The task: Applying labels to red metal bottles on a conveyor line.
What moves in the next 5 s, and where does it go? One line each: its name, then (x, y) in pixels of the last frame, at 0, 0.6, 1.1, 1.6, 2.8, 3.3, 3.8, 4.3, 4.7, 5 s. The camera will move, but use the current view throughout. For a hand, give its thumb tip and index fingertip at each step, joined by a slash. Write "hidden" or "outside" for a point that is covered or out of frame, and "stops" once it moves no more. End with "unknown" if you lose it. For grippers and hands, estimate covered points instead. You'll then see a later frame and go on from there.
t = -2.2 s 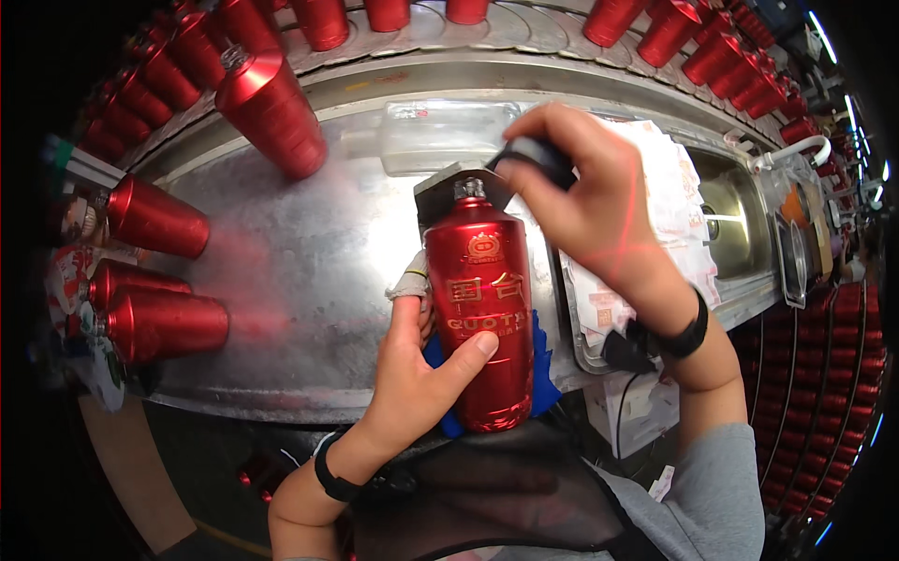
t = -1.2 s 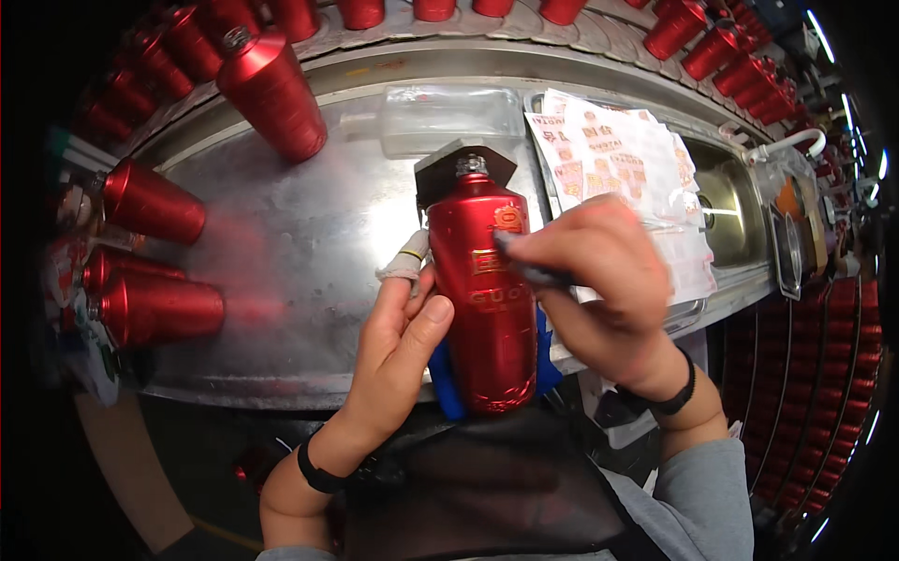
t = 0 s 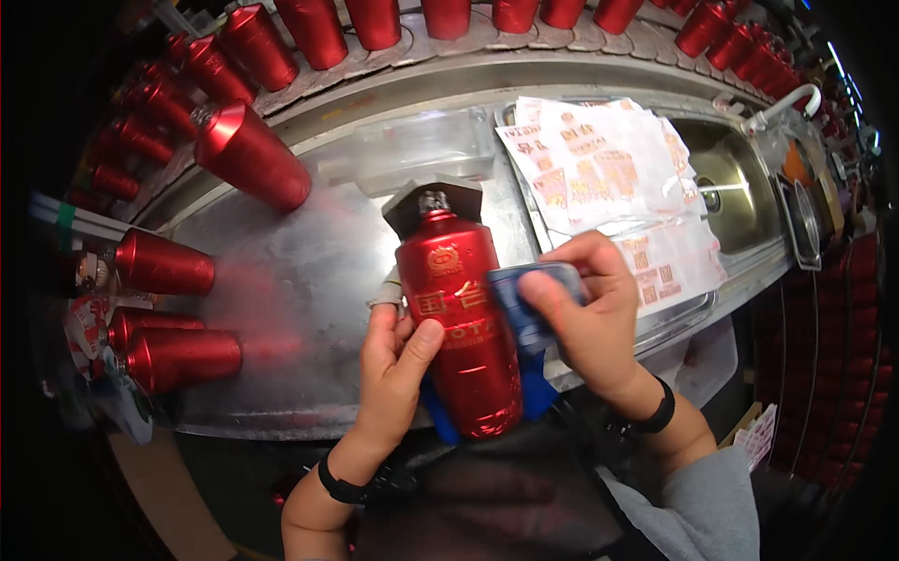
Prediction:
dark blue squeegee card: (534, 299) (554, 298) (540, 317) (558, 283) (471, 346) (519, 313) (624, 285) (664, 287) (665, 263) (700, 230)
small gold square decal label: hidden hidden hidden hidden hidden hidden hidden hidden (638, 250) (671, 208)
left hand: (436, 320)/(417, 268) (502, 377)/(491, 328) (451, 333)/(440, 277) (472, 351)/(466, 295) (429, 366)/(421, 304) (432, 363)/(403, 291) (448, 331)/(421, 274) (439, 344)/(414, 281) (435, 340)/(423, 284) (434, 338)/(408, 279)
right hand: (525, 274)/(542, 261) (547, 292)/(554, 254) (531, 312)/(546, 281) (547, 284)/(570, 244) (496, 368)/(471, 358) (510, 309)/(524, 283) (626, 261)/(625, 261) (642, 249)/(633, 237) (636, 246)/(638, 238) (677, 195)/(681, 192)

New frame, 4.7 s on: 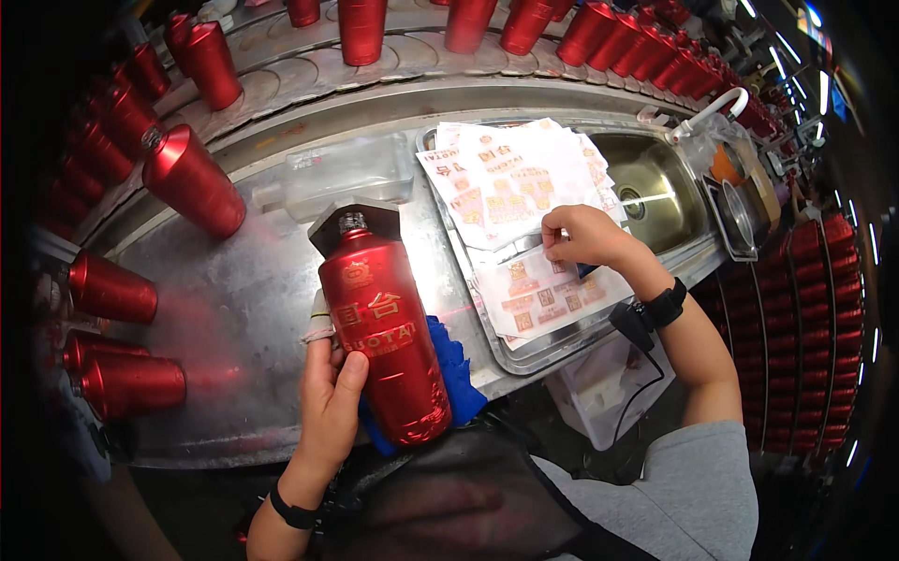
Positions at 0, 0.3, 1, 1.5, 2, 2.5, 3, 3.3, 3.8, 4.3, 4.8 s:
dark blue squeegee card: (586, 268) (620, 234) (656, 238) hidden hidden hidden hidden hidden hidden hidden hidden
small gold square decal label: (558, 258) (590, 217) (632, 211) (411, 374) (412, 402) (401, 383) stops
left hand: (358, 351)/(346, 301) (358, 351)/(332, 297) (369, 365)/(318, 303) (351, 406)/(309, 331) (382, 392)/(369, 322) (354, 367)/(338, 312) (407, 412)/(330, 326) (403, 412)/(327, 325) (403, 409)/(328, 325) (401, 399)/(327, 321) (399, 399)/(330, 322)
right hand: (555, 255)/(557, 247) (594, 203)/(599, 200) (644, 216)/(650, 217) (439, 376)/(456, 360) (442, 421)/(463, 412) (422, 400)/(446, 360) (413, 404)/(449, 360) (411, 391)/(450, 353) (404, 386)/(448, 349) stops

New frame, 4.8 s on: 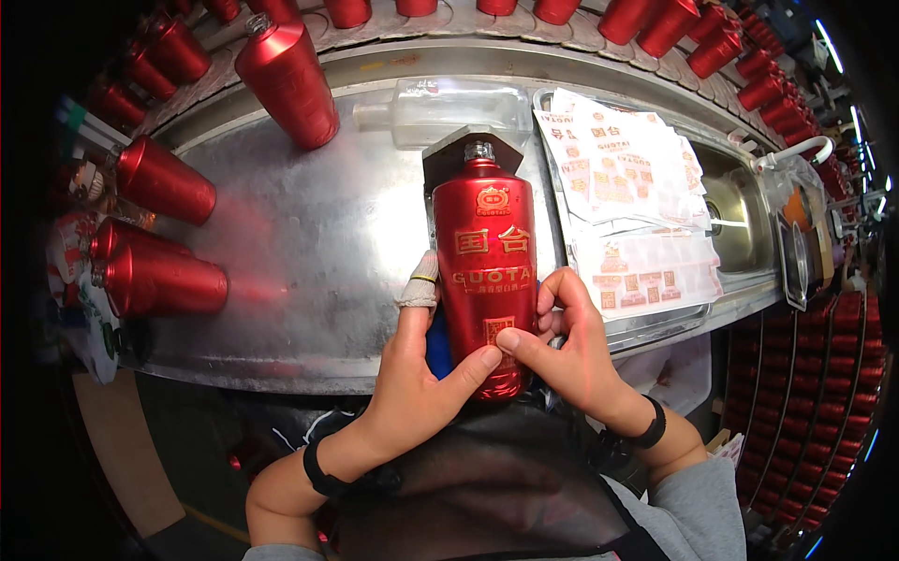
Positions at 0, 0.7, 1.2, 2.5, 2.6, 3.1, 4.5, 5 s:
dark blue squeegee card: hidden hidden hidden hidden hidden hidden (581, 326) (539, 375)
left hand: (495, 351)/(435, 256) (486, 326)/(437, 244) (492, 323)/(439, 238) (471, 353)/(430, 262) (471, 353)/(431, 263) (479, 361)/(432, 266) (500, 370)/(504, 321) (457, 379)/(459, 330)
right hand: (499, 336)/(544, 314) (504, 329)/(542, 314) (504, 338)/(541, 313) (525, 347)/(544, 311) (528, 342)/(545, 309) (515, 364)/(543, 313) (564, 324)/(582, 292) (559, 397)/(549, 388)

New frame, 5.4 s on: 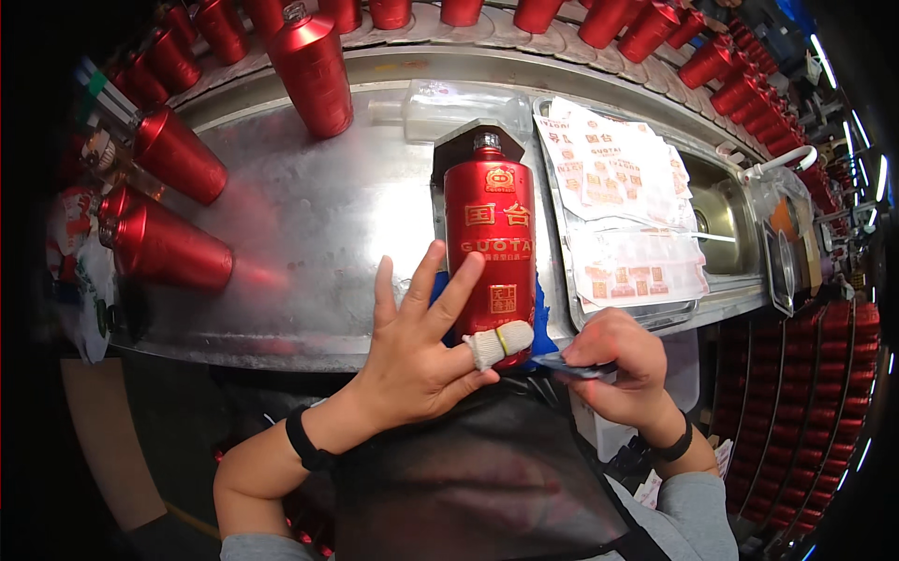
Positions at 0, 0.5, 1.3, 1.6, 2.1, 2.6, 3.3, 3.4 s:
red metal bottle with gold lettering: (492, 252) (487, 255) (492, 259) (498, 247) (483, 250) (477, 253) (375, 321) (325, 331)
dark blue squeegee card: (573, 367) (484, 349) (587, 323) (521, 331) (551, 300) hidden hidden hidden
left hand: (491, 371)/(502, 334) (426, 361)/(434, 316) (497, 350)/(503, 317) (455, 369)/(465, 329) (474, 329)/(478, 297) (405, 165)/(419, 168) (234, 181)/(283, 178) (172, 242)/(212, 223)
right hand: (565, 373)/(574, 363) (497, 390)/(486, 369) (573, 323)/(593, 306) (533, 356)/(534, 340) (540, 298)/(554, 291) (565, 294)/(559, 283) (495, 363)/(478, 322) (476, 350)/(441, 311)

